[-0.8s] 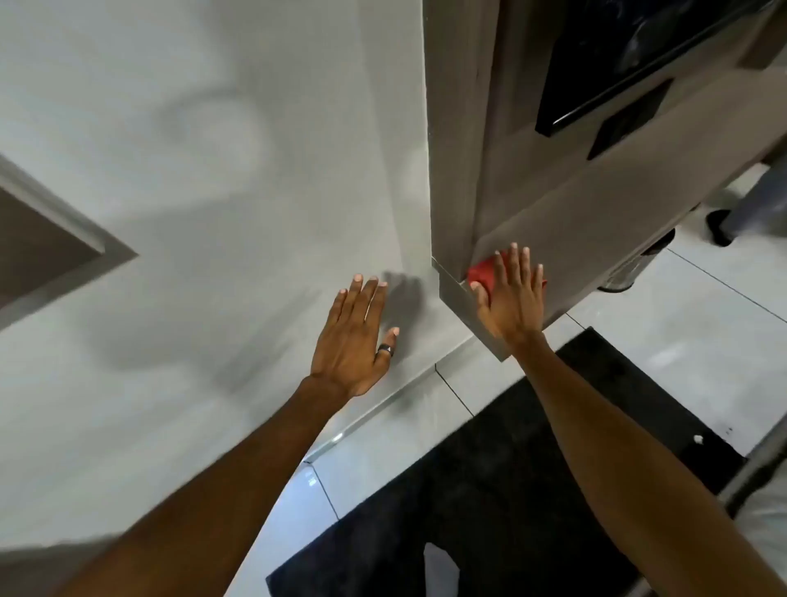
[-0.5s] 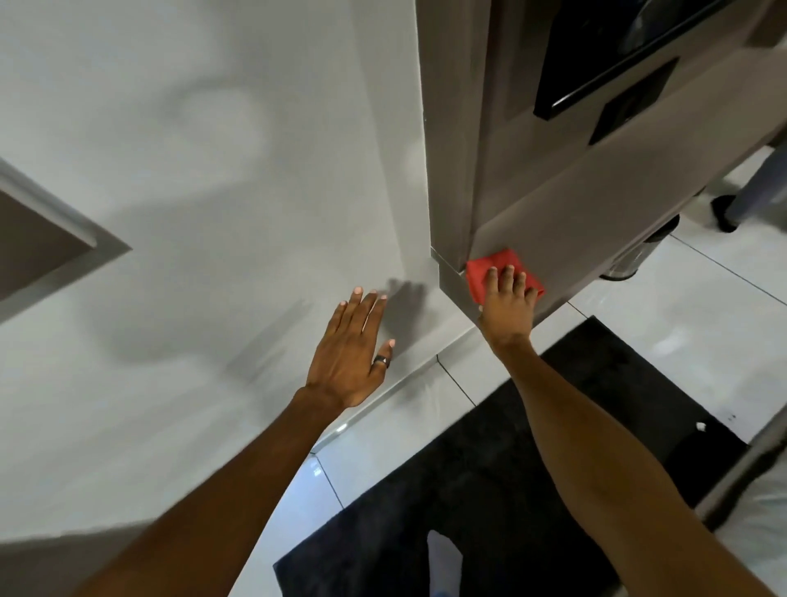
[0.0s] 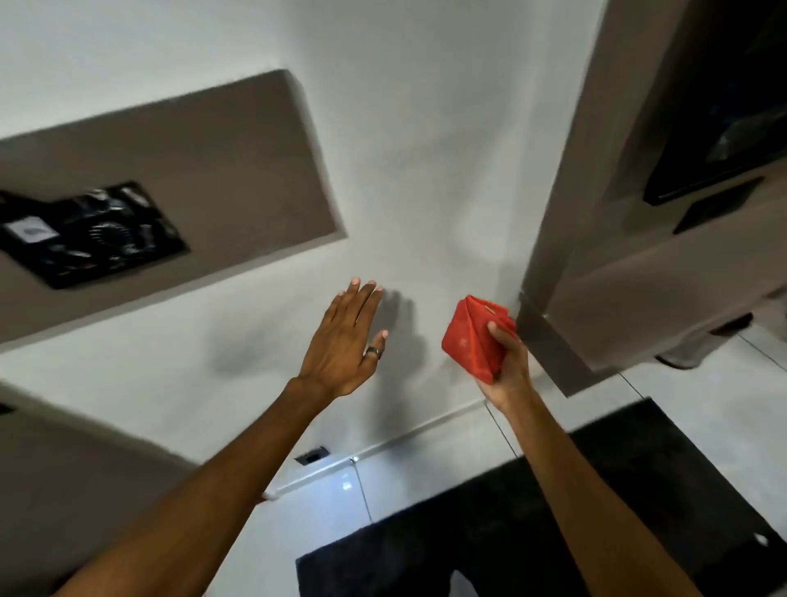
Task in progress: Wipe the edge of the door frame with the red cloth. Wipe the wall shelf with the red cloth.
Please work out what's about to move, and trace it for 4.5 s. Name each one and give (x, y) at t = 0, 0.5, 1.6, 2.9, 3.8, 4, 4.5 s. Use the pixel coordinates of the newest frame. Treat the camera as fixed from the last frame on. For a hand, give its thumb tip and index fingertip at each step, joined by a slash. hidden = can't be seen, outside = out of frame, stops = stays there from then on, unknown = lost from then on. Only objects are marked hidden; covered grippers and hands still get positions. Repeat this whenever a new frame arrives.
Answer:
red cloth: (477, 337) (195, 247) (127, 214) (147, 220) (182, 255) (133, 214) (165, 247)
left hand: (382, 329)/(374, 287) (74, 274)/(27, 217) outside stops
right hand: (478, 319)/(476, 314) (165, 244)/(192, 212) (96, 242)/(78, 204) (118, 246)/(104, 210) (155, 274)/(138, 246) (85, 228)/(77, 184) (157, 258)/(131, 233)

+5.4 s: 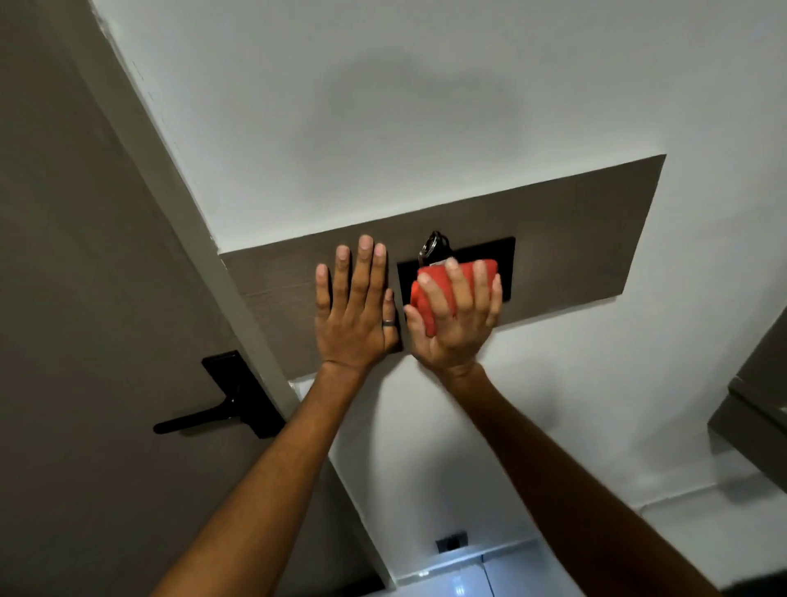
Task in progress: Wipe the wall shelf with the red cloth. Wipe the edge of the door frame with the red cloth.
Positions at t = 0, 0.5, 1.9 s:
red cloth: (453, 289) (498, 267) outside
left hand: (383, 290)/(370, 246) (382, 290)/(371, 246) (737, 411)/(723, 374)
right hand: (410, 301)/(428, 268) (466, 285)/(466, 250) outside

